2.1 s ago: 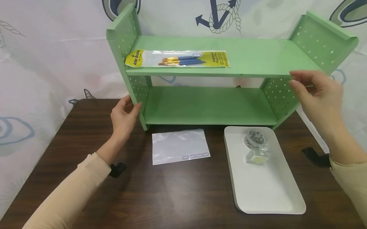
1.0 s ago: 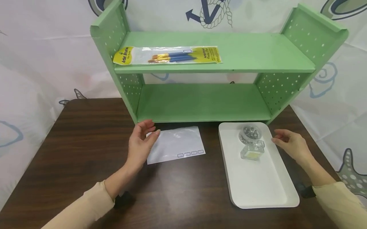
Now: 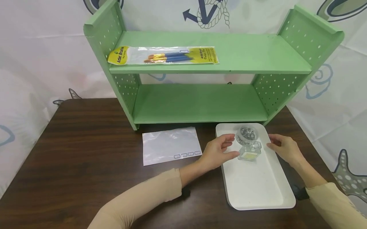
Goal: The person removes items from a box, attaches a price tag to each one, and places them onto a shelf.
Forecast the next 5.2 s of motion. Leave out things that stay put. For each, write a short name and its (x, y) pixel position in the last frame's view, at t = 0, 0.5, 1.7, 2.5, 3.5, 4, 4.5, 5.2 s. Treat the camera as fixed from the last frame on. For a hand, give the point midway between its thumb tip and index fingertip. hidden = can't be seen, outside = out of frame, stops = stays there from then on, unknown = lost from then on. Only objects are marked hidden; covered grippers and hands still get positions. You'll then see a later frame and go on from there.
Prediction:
clear glass perfume bottle: (250, 152) (250, 152) (251, 150) (210, 151) (183, 167) stops
left hand: (232, 144) (243, 146) (251, 145) (208, 146) (181, 164) (180, 165) (175, 155) (138, 136)

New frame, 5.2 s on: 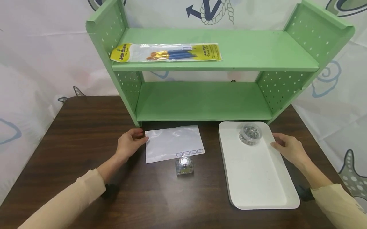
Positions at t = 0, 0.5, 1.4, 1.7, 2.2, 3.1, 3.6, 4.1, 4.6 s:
white sticker backing sheet: (174, 143) (174, 143) (174, 143) (174, 143) (173, 143) (172, 144) (171, 142) (172, 140) (174, 132)
blue-bordered price tag sticker: (179, 154) (179, 154) (179, 154) (179, 154) (179, 154) (178, 156) (177, 156) (179, 154) (178, 146)
left hand: (140, 134) (142, 135) (143, 136) (142, 136) (143, 135) (142, 136) (139, 135) (141, 133) (141, 142)
right hand: (267, 140) (266, 140) (213, 124) (197, 129) (194, 131) (194, 134) (194, 132) (196, 130) (198, 126)

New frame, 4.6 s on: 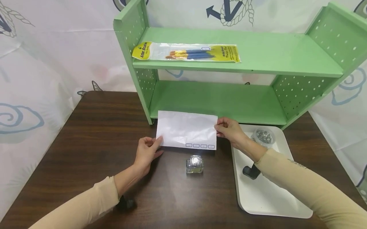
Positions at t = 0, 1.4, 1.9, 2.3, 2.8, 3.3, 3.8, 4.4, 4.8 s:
white sticker backing sheet: (187, 130) (186, 133) (186, 134) (186, 134) (186, 135) (188, 138) stops
blue-bordered price tag sticker: (189, 145) (188, 146) (189, 148) (189, 149) (188, 151) (180, 154) (182, 143) (190, 139) (195, 144)
left hand: (154, 138) (183, 146) (184, 149) (183, 149) (182, 153) (174, 155) (176, 143) (183, 138) (188, 144)
right hand: (210, 126) (210, 128) (210, 129) (209, 130) (209, 130) (209, 131) (209, 133) (202, 133) (195, 145)

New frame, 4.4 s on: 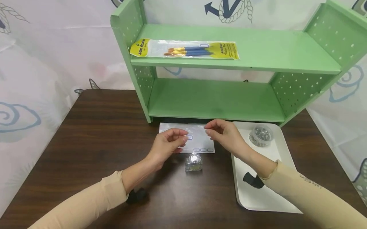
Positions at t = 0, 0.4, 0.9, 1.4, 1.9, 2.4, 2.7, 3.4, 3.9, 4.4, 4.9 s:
blue-bordered price tag sticker: (189, 137) (194, 142) (195, 161) (195, 169) stops
left hand: (182, 136) (187, 142) (187, 160) (187, 170) (186, 169) (187, 168) (186, 168) (186, 168) (185, 168) (185, 167) (184, 165)
right hand: (201, 131) (194, 143) (195, 161) (195, 170) (194, 168) (194, 167) (194, 167) (195, 167) (194, 162) stops

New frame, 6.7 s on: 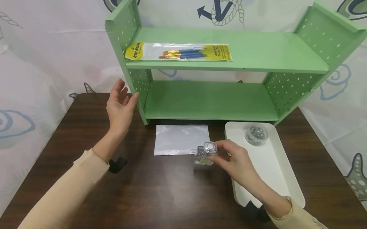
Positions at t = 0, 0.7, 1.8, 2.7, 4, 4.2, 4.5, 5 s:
clear glass perfume bottle: (205, 155) (246, 109) (273, 41) (270, 43) stops
blue-bordered price tag sticker: (206, 156) (248, 111) (277, 38) (274, 40) stops
left hand: (126, 87) (133, 89) stops
right hand: (206, 154) (248, 111) (277, 39) (273, 40) (277, 38) (288, 34) (313, 39) (313, 85)

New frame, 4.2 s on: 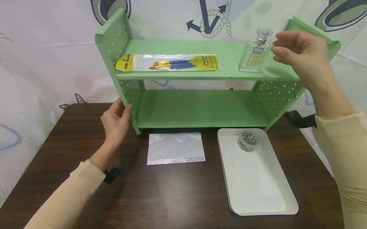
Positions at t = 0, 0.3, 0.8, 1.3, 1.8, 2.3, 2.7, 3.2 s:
left hand: (125, 100) (125, 99) (125, 99) (125, 99) (122, 103) (128, 122) (160, 134) (200, 141)
right hand: (270, 44) (292, 48) (297, 91) (282, 122) (271, 133) (266, 137) (263, 141) (263, 142)

